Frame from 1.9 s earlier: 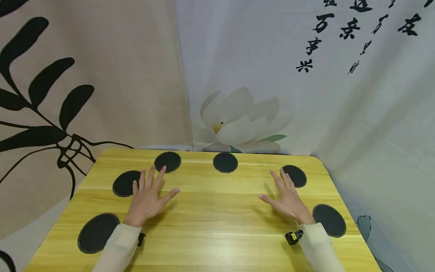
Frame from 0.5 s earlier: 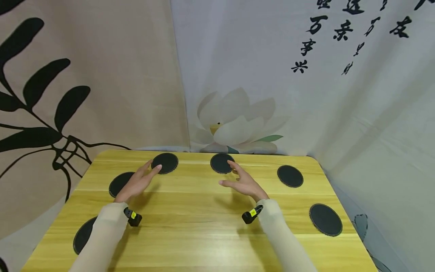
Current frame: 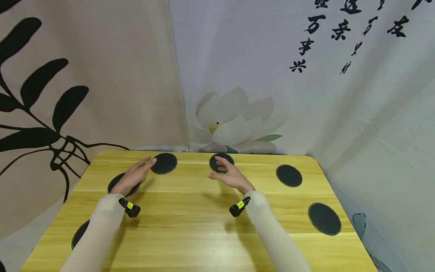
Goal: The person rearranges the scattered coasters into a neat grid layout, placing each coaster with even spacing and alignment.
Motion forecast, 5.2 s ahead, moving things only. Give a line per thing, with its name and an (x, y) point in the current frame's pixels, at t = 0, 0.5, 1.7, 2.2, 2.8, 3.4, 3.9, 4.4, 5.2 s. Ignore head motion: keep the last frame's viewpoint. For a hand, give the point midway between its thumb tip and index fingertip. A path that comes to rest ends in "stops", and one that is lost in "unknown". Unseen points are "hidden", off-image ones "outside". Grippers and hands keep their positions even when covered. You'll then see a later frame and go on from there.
round black coaster: (164, 163) (164, 163) (164, 163) (164, 163) (163, 164) (164, 164) (168, 163) (171, 161) (176, 162)
left hand: (149, 158) (144, 156) (146, 158) (146, 159) (148, 161) (149, 162) (153, 161) (155, 160) (160, 160)
right hand: (207, 166) (196, 163) (185, 161) (176, 160) (170, 162) (173, 164) (177, 160) (180, 159) (185, 160)

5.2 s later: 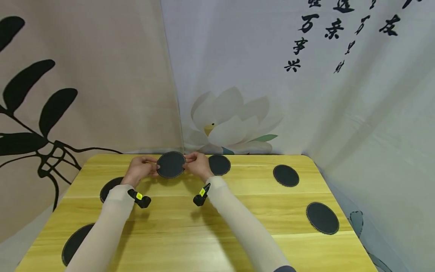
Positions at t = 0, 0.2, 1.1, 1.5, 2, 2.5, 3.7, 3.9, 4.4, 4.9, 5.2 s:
round black coaster: (171, 165) (171, 167) (178, 179) (180, 186) (181, 191) (181, 195) (183, 197) stops
left hand: (154, 163) (155, 165) (160, 177) (163, 184) (163, 189) (163, 193) (166, 195) (166, 195) (167, 191) (170, 182) (175, 177)
right hand: (180, 163) (181, 165) (188, 176) (190, 183) (190, 189) (190, 193) (193, 194) (193, 194) (194, 191) (199, 184) (204, 178)

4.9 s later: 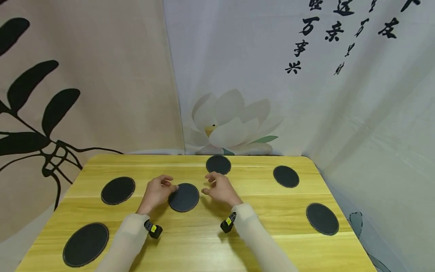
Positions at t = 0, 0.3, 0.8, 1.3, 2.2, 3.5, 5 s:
left hand: (171, 182) (176, 177) (186, 169) (193, 162) (202, 159) (205, 164) (204, 163)
right hand: (200, 184) (205, 178) (213, 169) (220, 164) (226, 161) stops

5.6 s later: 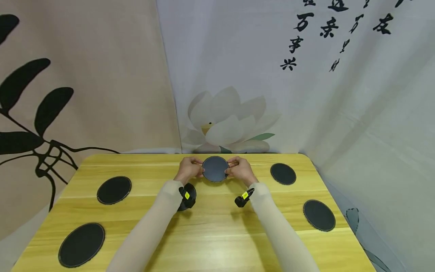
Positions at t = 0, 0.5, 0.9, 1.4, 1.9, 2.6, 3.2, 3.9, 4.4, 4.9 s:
round black coaster: (215, 168) (214, 176) (214, 181) (212, 186) (212, 190) (211, 194) stops
left hand: (200, 166) (198, 172) (198, 178) (197, 183) (197, 186) (197, 191) (199, 190) (214, 180) (227, 175) (243, 174)
right hand: (222, 167) (221, 174) (221, 179) (219, 183) (219, 188) (217, 191) (216, 190) (229, 180) (250, 170) (267, 164)

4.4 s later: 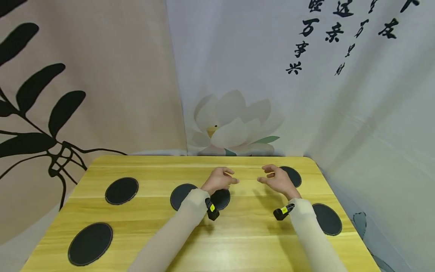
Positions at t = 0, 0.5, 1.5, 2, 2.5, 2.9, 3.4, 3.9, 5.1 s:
round black coaster: (290, 177) (290, 177) (290, 177) (289, 177) (289, 177) (288, 177) (286, 177) (283, 177) (269, 182)
left hand: (232, 177) (248, 176) (269, 170) (274, 169) (276, 174) (274, 174) (272, 174) unknown
right hand: (255, 173) (272, 167) (294, 169) (295, 177) (294, 180) (294, 177) (292, 175) (291, 175) (277, 180)

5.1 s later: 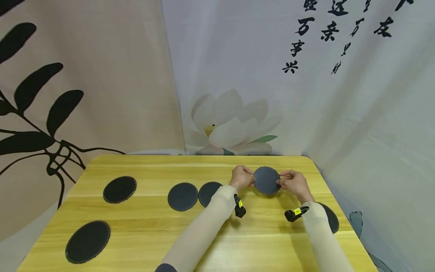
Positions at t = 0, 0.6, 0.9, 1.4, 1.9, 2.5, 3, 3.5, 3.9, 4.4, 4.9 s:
round black coaster: (266, 181) (258, 185) (252, 188) (248, 192) (244, 194) stops
left hand: (250, 177) (241, 182) (237, 185) (231, 188) (227, 191) (225, 195) (224, 193) (224, 193) (234, 187) (253, 184) (273, 192)
right hand: (274, 179) (265, 183) (261, 185) (255, 189) (251, 191) (250, 192) (249, 192) (248, 191) (252, 189) (269, 184) (294, 187)

